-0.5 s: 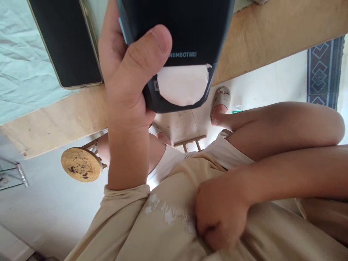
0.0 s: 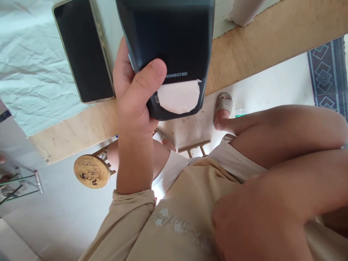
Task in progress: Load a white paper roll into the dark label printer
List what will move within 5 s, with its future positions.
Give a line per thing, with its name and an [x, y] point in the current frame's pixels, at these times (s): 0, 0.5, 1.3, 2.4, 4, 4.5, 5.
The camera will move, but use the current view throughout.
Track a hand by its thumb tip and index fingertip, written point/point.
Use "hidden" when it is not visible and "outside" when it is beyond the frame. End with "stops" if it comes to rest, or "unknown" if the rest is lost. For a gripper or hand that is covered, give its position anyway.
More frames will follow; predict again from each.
dark label printer: [170, 51] [171, 54] [172, 51] [163, 56] [169, 51] [167, 58] [169, 57]
white paper roll with narrow core: [179, 94] [181, 95] [183, 94] [178, 56] hidden hidden hidden
white paper roll with wide black core: [245, 10] [245, 10] [245, 10] [245, 10] [245, 10] outside outside
left hand: [139, 34]/[149, 20] [101, 17]/[146, 8] [120, 31]/[149, 21] [132, 35]/[151, 32] [108, 6]/[162, 19] [131, 31]/[157, 23] [129, 21]/[162, 22]

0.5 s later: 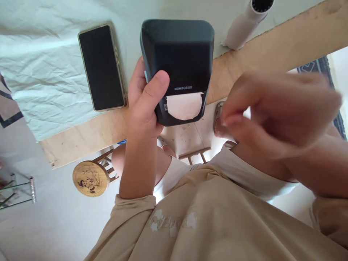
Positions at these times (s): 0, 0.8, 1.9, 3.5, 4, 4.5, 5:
white paper roll with narrow core: [184, 104] [185, 103] [182, 72] outside stops
white paper roll with wide black core: [247, 23] [247, 23] [247, 23] [247, 23] [240, 15] [229, 27] hidden
left hand: [125, 46]/[159, 38] [138, 55]/[163, 50] [149, 59]/[162, 56] [135, 41]/[172, 47] [149, 57]/[168, 50] [149, 51]/[171, 49] [157, 64]/[177, 50]
right hand: [229, 103]/[228, 110] [210, 86]/[219, 48] unknown

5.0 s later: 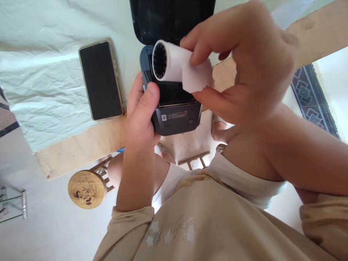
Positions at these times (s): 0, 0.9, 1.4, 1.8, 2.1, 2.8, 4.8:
white paper roll with wide black core: [181, 65] [177, 92] [184, 116] [181, 117] [181, 116] [179, 100] [217, 61]
left hand: [154, 81]/[172, 66] [169, 111]/[153, 65] [171, 118]/[154, 61] [160, 108]/[155, 65] [140, 82]/[158, 65] [99, 35]/[141, 26] [148, 79]/[159, 64]

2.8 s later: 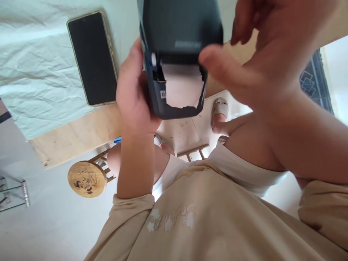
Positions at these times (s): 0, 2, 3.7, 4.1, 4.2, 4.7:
white paper roll with narrow core: hidden hidden hidden hidden [194, 41] [178, 58]
white paper roll with wide black core: [182, 80] [230, 27] stops

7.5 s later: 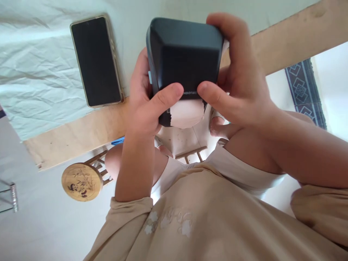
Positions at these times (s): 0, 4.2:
dark label printer: [184, 70] [174, 79]
left hand: [180, 80]/[171, 43] [154, 60]/[159, 44]
right hand: [201, 88]/[211, 23] [204, 68]/[186, 26]

